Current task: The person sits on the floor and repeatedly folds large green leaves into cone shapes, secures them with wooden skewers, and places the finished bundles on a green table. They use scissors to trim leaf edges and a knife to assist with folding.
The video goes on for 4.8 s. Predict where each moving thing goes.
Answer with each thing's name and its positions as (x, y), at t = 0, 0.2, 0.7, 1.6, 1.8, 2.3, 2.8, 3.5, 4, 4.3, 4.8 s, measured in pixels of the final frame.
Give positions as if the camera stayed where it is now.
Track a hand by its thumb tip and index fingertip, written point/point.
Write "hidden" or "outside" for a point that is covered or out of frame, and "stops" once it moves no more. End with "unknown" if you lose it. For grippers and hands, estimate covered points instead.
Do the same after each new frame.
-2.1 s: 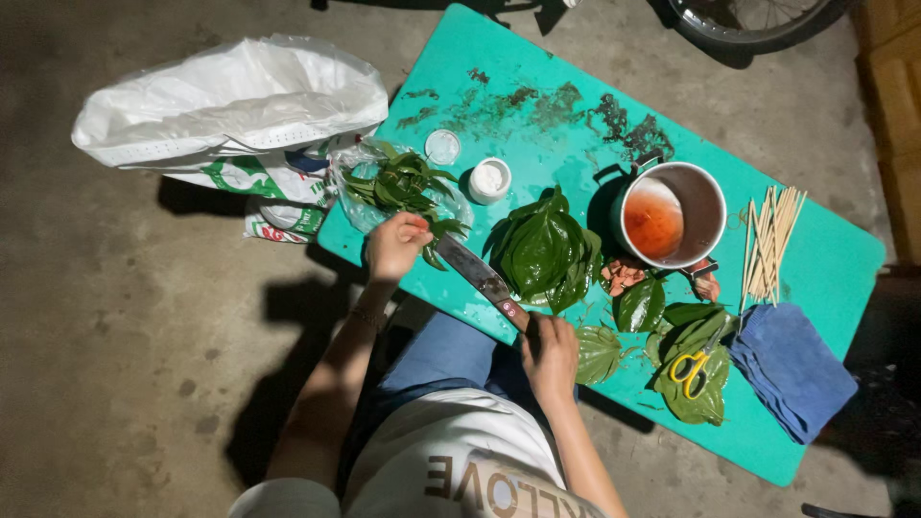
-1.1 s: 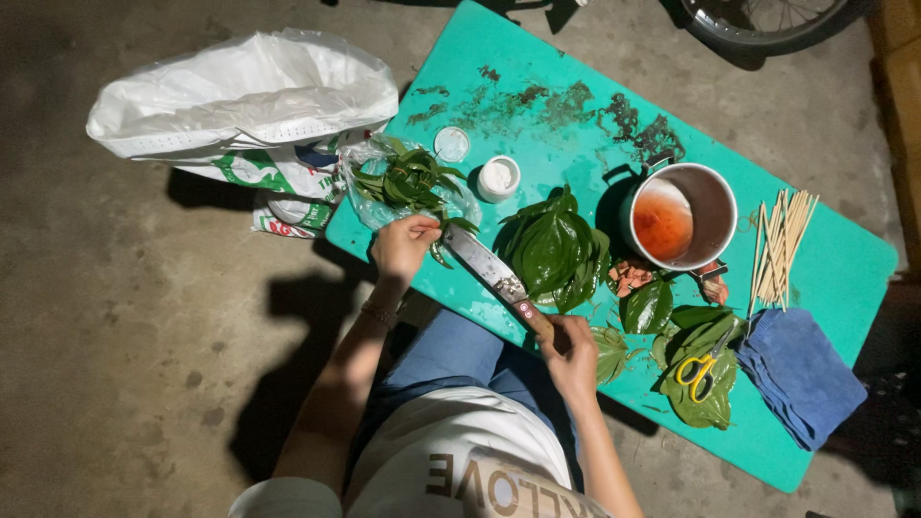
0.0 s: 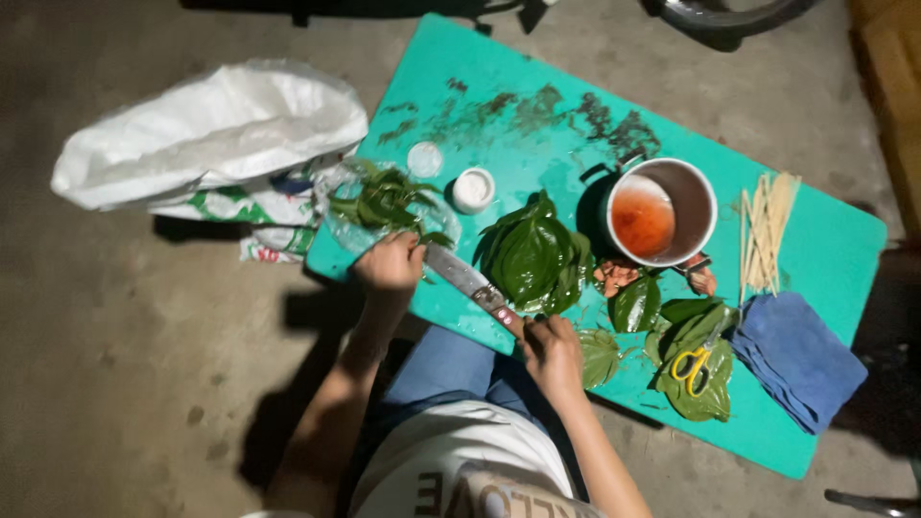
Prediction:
wooden-handled knife: (484, 295) (499, 297) (499, 281) stops
yellow-handled scissors: (698, 358) (698, 358) (698, 358) (697, 335) (692, 337) (701, 349) (607, 330) (614, 336) (624, 320) (625, 316) (653, 321)
green betel leaf: (528, 253) (528, 253) (530, 249) (581, 276) (593, 284) (590, 276) (601, 275) (593, 265) (590, 261) (587, 257) (582, 262)
left hand: (426, 245)/(417, 236) (499, 236)/(490, 219) (547, 216)/(543, 211) (583, 287)/(596, 275) (607, 280)/(613, 270) (595, 275)/(603, 257) (592, 273)/(613, 255) (585, 265)/(603, 240) (588, 264)/(603, 238) (584, 261)/(599, 237) (577, 261)/(595, 241)
right hand: (524, 339)/(527, 320) (526, 335)/(532, 317) (555, 292)/(583, 261) (691, 355)/(703, 361) (682, 358)/(691, 362) (700, 377)/(687, 370) (624, 360)/(599, 363) (630, 371)/(609, 368) (617, 353)/(635, 346) (620, 350)/(640, 343) (651, 356)/(668, 351)

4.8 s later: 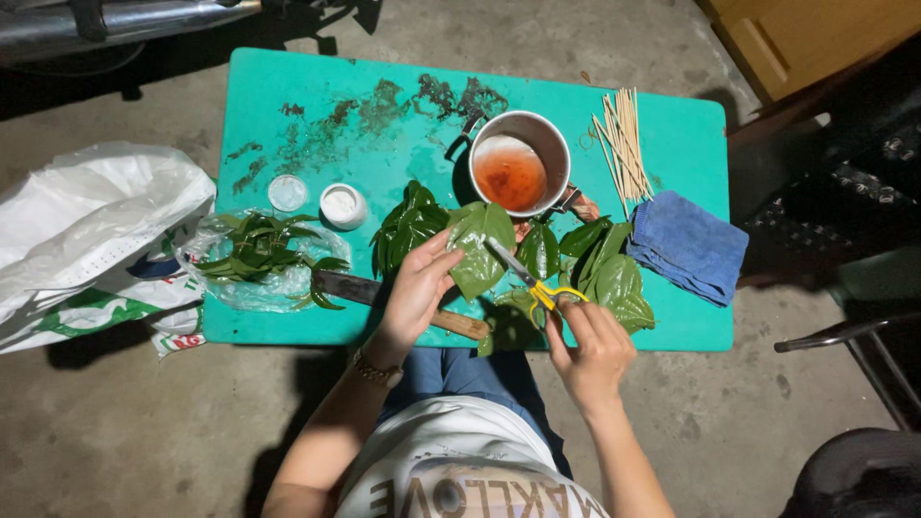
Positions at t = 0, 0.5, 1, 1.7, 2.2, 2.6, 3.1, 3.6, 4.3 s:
yellow-handled scissors: (534, 285) (621, 272) (609, 270) stops
green betel leaf: (479, 246) (483, 255) (498, 264) (480, 249) (472, 247) (462, 242) (463, 240) (490, 260) (495, 259)
left hand: (458, 252)/(471, 226) (461, 258)/(467, 224) (481, 285)/(479, 239) (460, 269)/(474, 245) (464, 268)/(471, 252) (457, 266)/(462, 253) (455, 271)/(458, 253) (480, 287)/(476, 274) (476, 314)/(462, 275)
right hand: (549, 315)/(561, 305) (606, 289)/(616, 294) (587, 290)/(592, 289) (509, 275)/(508, 272) (497, 278)/(501, 268) (473, 292)/(471, 263) (473, 296)/(468, 270) (489, 278)/(493, 258) (495, 276)/(501, 274)

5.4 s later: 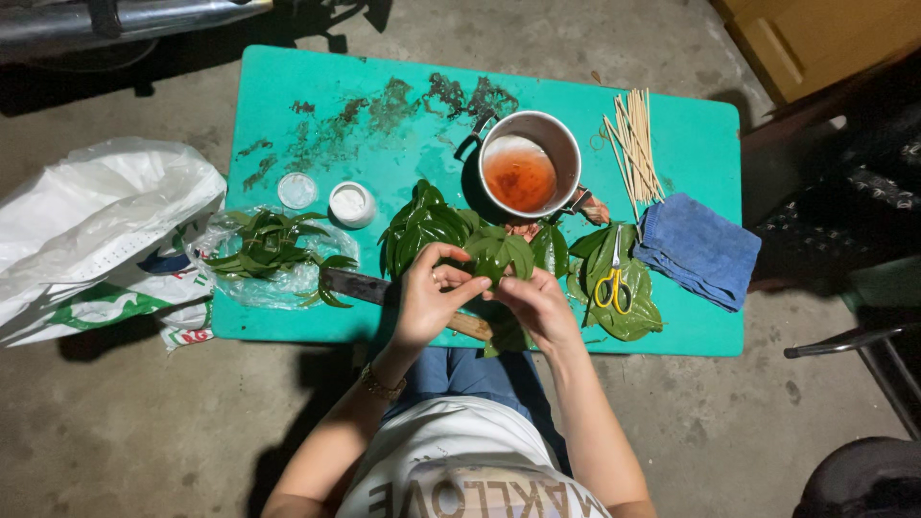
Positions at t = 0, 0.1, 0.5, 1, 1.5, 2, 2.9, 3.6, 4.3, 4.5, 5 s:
green betel leaf: (499, 256) (501, 254) (500, 253) (500, 259) (492, 252) (494, 251) (484, 252) (484, 256) (471, 249) (473, 257) (480, 247)
left hand: (483, 282)/(466, 261) (484, 282)/(472, 264) (479, 284)/(484, 264) (485, 300)/(490, 267) (482, 273)/(479, 260) (482, 277)/(483, 261) (480, 268)/(482, 258) (483, 271)/(484, 261) (477, 267)/(478, 258) (477, 270)/(478, 263) (477, 268)/(477, 255)
right hand: (506, 284)/(500, 275) (504, 284)/(500, 273) (504, 280)/(502, 266) (503, 281)/(499, 269) (507, 277)/(502, 264) (503, 269)/(504, 263) (493, 274)/(496, 257) (509, 261)/(511, 252) (489, 268)/(491, 250) (498, 261)/(497, 250) (495, 260)/(501, 256)

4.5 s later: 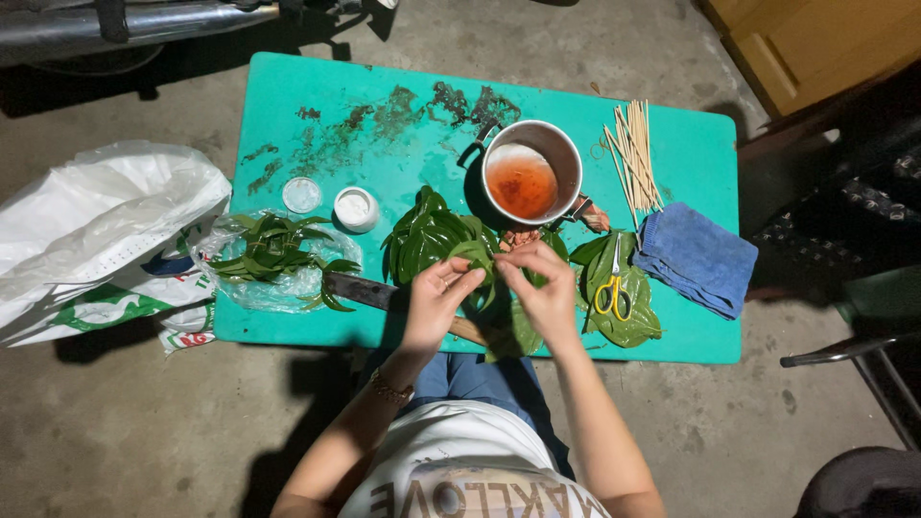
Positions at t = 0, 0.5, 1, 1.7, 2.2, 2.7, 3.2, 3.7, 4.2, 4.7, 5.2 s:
wooden-handled knife: (400, 301) (400, 301) (400, 301) (400, 301) (392, 321) (378, 330) (376, 334) (374, 332) (370, 329) (369, 321) (371, 318)
green betel leaf: (476, 262) (483, 252) (480, 248) (469, 251) (331, 306) (332, 305) (334, 302) (332, 306) stops
left hand: (480, 275)/(481, 268) (480, 273)/(479, 260) (467, 267)/(466, 260) (455, 271)/(457, 265) (315, 301)/(303, 294) (317, 288)/(313, 280) (320, 287)/(315, 279) (320, 289)/(317, 283) (312, 290)/(314, 284) (321, 286)/(313, 285) (312, 284)/(307, 282)
right hand: (502, 267)/(500, 255) (498, 265)/(504, 261) (478, 279)/(480, 266) (473, 288)/(468, 271) (449, 348)/(456, 322) (439, 346)/(437, 322) (437, 348)/(437, 324) (440, 348)/(441, 324) (432, 346)/(430, 320) stops

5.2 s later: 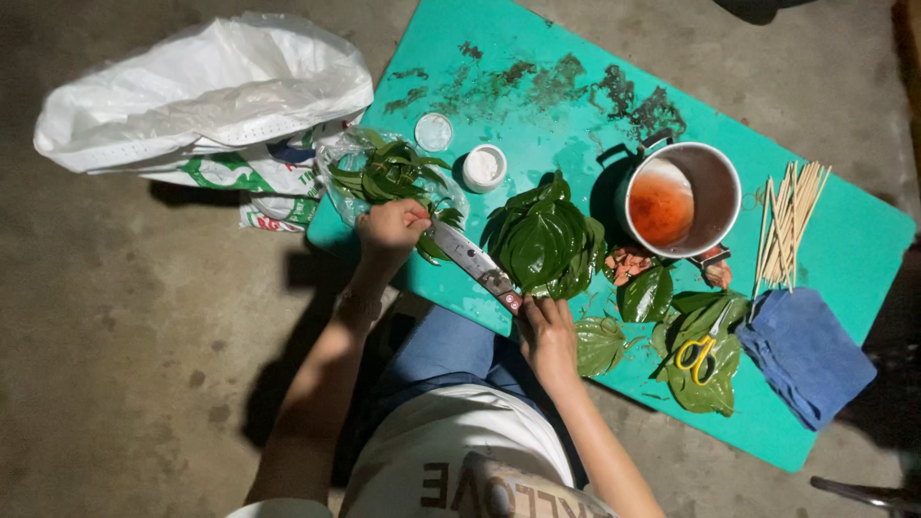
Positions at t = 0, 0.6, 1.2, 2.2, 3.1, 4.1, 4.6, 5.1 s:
wooden-handled knife: (497, 282) (513, 294) (493, 274) stops
yellow-handled scissors: (705, 345) (705, 345) (705, 345) (705, 345) (708, 328) (529, 198) (498, 183) (527, 216)
green betel leaf: (543, 240) (544, 235) (575, 263) (579, 261) (553, 246) (434, 239) (459, 212) (445, 205)
left hand: (428, 220)/(423, 216) (541, 239)/(533, 211) (578, 233)/(584, 220) (567, 265)/(586, 264) (557, 235)/(593, 238) (407, 235)/(431, 214) (422, 207)/(457, 197) (410, 203)/(443, 190)
right hand: (521, 323)/(526, 295) (537, 321)/(552, 299) (602, 277)/(619, 251) (607, 277)/(647, 255) (700, 345)/(712, 350) (542, 221)/(557, 214) (499, 202)/(518, 196) (543, 232)/(548, 235)

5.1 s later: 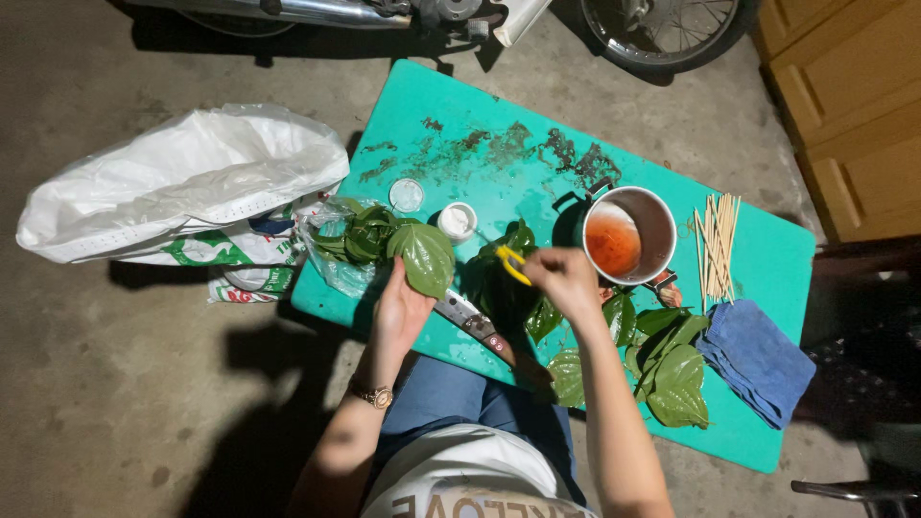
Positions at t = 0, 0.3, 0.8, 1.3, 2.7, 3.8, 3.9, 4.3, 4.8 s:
yellow-handled scissors: (505, 259) (507, 298) (530, 309) (629, 329) (688, 347) stops
green betel leaf: (423, 258) (450, 251) (493, 252) (538, 266) (581, 305) (565, 286) (565, 285) (564, 294) (561, 297)
left hand: (397, 259)/(425, 244) (423, 252)/(455, 237) (473, 251)/(505, 240) (506, 258)/(537, 252) (549, 317)/(571, 292) (553, 305)/(554, 307) (551, 304)/(553, 306) (558, 317)/(561, 312) (564, 330)/(567, 318)
right hand: (521, 271)/(526, 274) (519, 321)/(525, 308) (530, 334)/(545, 327) (621, 350)/(630, 344) (597, 330)/(604, 326) (574, 330)/(584, 308) (573, 331)/(581, 307) (585, 326)/(582, 317) (572, 324)/(574, 316)

